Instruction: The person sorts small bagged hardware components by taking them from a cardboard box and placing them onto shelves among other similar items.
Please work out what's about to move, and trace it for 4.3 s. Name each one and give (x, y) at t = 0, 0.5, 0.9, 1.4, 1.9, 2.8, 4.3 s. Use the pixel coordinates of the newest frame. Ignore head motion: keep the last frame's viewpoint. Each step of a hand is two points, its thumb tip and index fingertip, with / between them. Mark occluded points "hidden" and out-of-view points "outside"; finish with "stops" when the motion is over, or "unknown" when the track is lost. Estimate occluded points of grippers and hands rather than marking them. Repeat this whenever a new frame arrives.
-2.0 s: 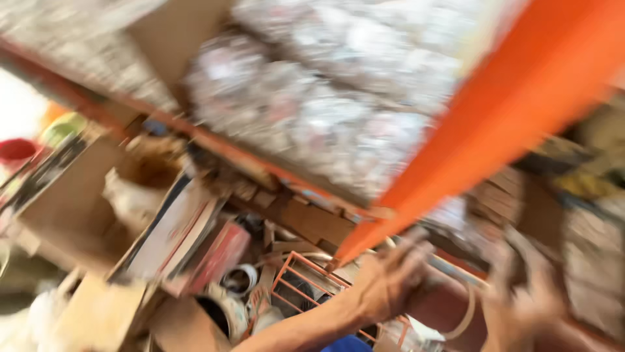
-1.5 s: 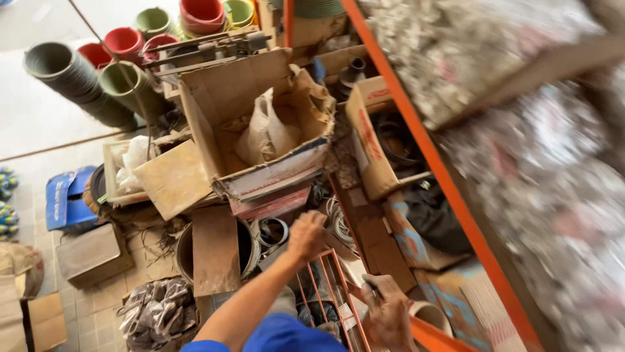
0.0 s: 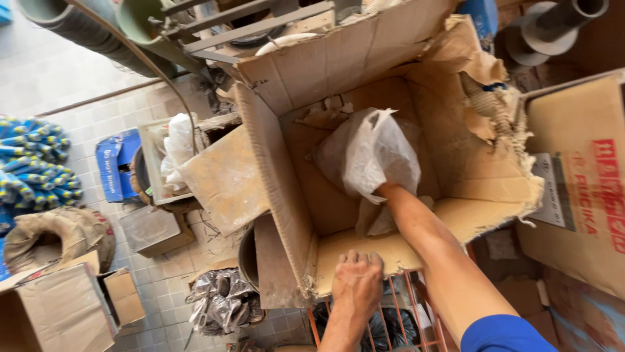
white plastic sack: (371, 161) (375, 163) (382, 154) stops
small packet with red diamond label: hidden hidden (390, 188) outside outside hidden hidden
left hand: (369, 276)/(369, 275) (375, 275)/(374, 273) (407, 264)/(370, 218) outside/(489, 305) outside unknown
right hand: (383, 158)/(384, 195) (374, 142)/(379, 135) (397, 199)/(407, 197) outside outside unknown

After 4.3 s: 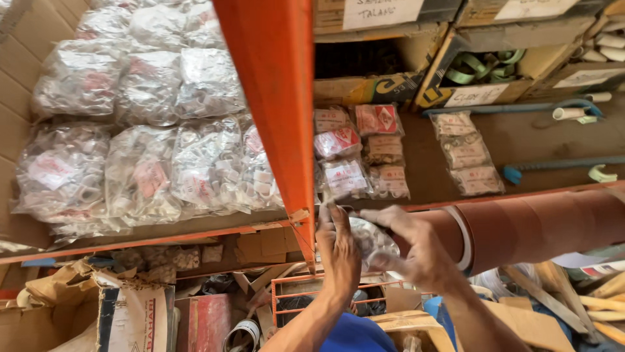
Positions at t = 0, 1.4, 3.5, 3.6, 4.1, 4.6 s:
small clear packet of cable clips: (369, 242) (387, 220) hidden hidden hidden hidden
left hand: (337, 213)/(355, 218) (391, 240)/(374, 216) (266, 273)/(262, 265) (223, 293)/(217, 278) outside outside
right hand: (382, 246)/(367, 216) (396, 234)/(399, 203) (263, 263)/(266, 267) (213, 298)/(205, 281) outside outside/(127, 349)

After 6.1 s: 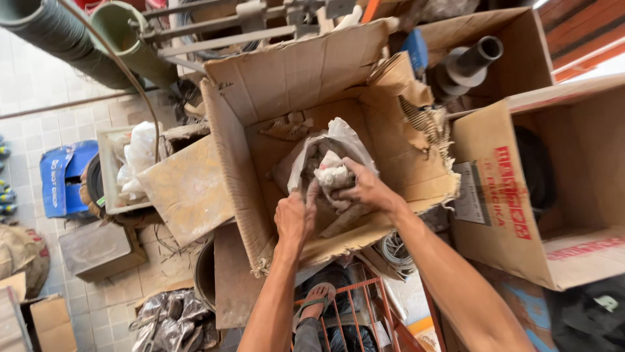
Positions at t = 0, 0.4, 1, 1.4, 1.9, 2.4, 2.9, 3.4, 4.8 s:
white plastic sack: (327, 166) (336, 178) (336, 178) (336, 178) hidden hidden hidden hidden hidden
small clear packet of cable clips: (333, 172) (427, 264) outside hidden hidden hidden hidden hidden hidden
small packet with red diamond label: hidden (388, 272) outside hidden hidden hidden hidden hidden hidden
small clear packet of cable clips: hidden (384, 288) outside hidden hidden hidden hidden hidden hidden
left hand: (317, 188)/(305, 208) (419, 300)/(395, 239) outside unknown
right hand: (324, 208)/(327, 179) (396, 330)/(400, 278) outside outside outside unknown

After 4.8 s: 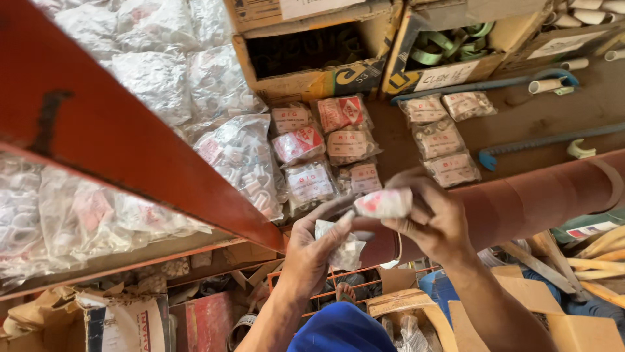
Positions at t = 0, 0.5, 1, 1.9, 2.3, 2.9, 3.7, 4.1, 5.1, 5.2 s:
small packet with red diamond label: (384, 203) (359, 222) (366, 233) (345, 176) (353, 175) stops
small clear packet of cable clips: (339, 244) (334, 259) (343, 267) (331, 247) (336, 246) (350, 231) (357, 229) (355, 232) (339, 153) (312, 111)
left hand: (351, 226)/(358, 202) (354, 238)/(350, 237) (363, 246)/(362, 230) (349, 227)/(313, 188) (300, 219)/(334, 234) (345, 235)/(346, 214) (345, 240)/(350, 236) (345, 239)/(343, 247) (348, 231)/(317, 185) (352, 237)/(332, 198)
right hand: (387, 226)/(392, 198) (408, 223)/(390, 185) (374, 254)/(366, 209) (346, 192)/(340, 175) (335, 272)/(342, 234) (358, 250)/(359, 208) (362, 237)/(364, 225) (354, 256)/(360, 234) (352, 169)/(353, 139) (328, 122)/(326, 93)

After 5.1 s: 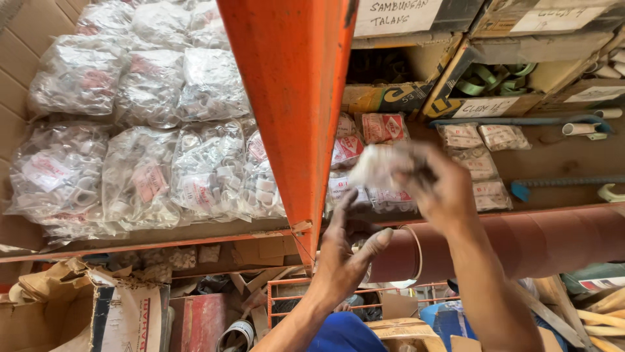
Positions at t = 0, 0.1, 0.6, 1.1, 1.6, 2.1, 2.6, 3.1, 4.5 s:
small clear packet of cable clips: (383, 166) (361, 125) hidden hidden hidden hidden hidden hidden hidden
left hand: (388, 239)/(357, 193) (392, 245)/(371, 207) (376, 246)/(364, 211) (381, 250)/(367, 213) (295, 292)/(284, 268) outside outside outside outside/(129, 327)
right hand: (395, 182)/(398, 155) (374, 137)/(376, 110) (364, 126)/(374, 135) (384, 112)/(360, 103) (365, 131)/(348, 130) outside outside outside outside/(85, 342)

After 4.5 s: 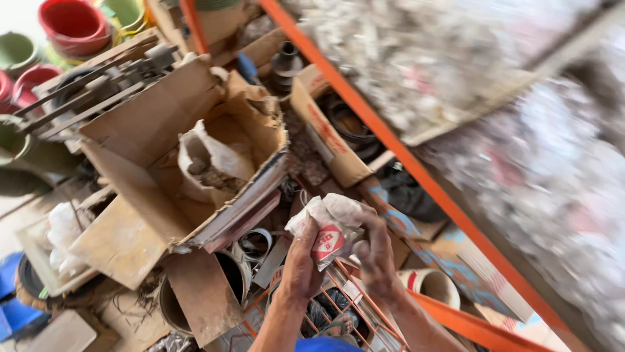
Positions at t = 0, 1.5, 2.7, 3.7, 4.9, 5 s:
small clear packet of cable clips: (342, 210) outside outside outside outside outside
small packet with red diamond label: (322, 235) outside outside outside outside outside
left hand: (314, 227)/(333, 218) outside outside outside outside outside
right hand: (358, 251)/(354, 224) outside outside outside outside outside

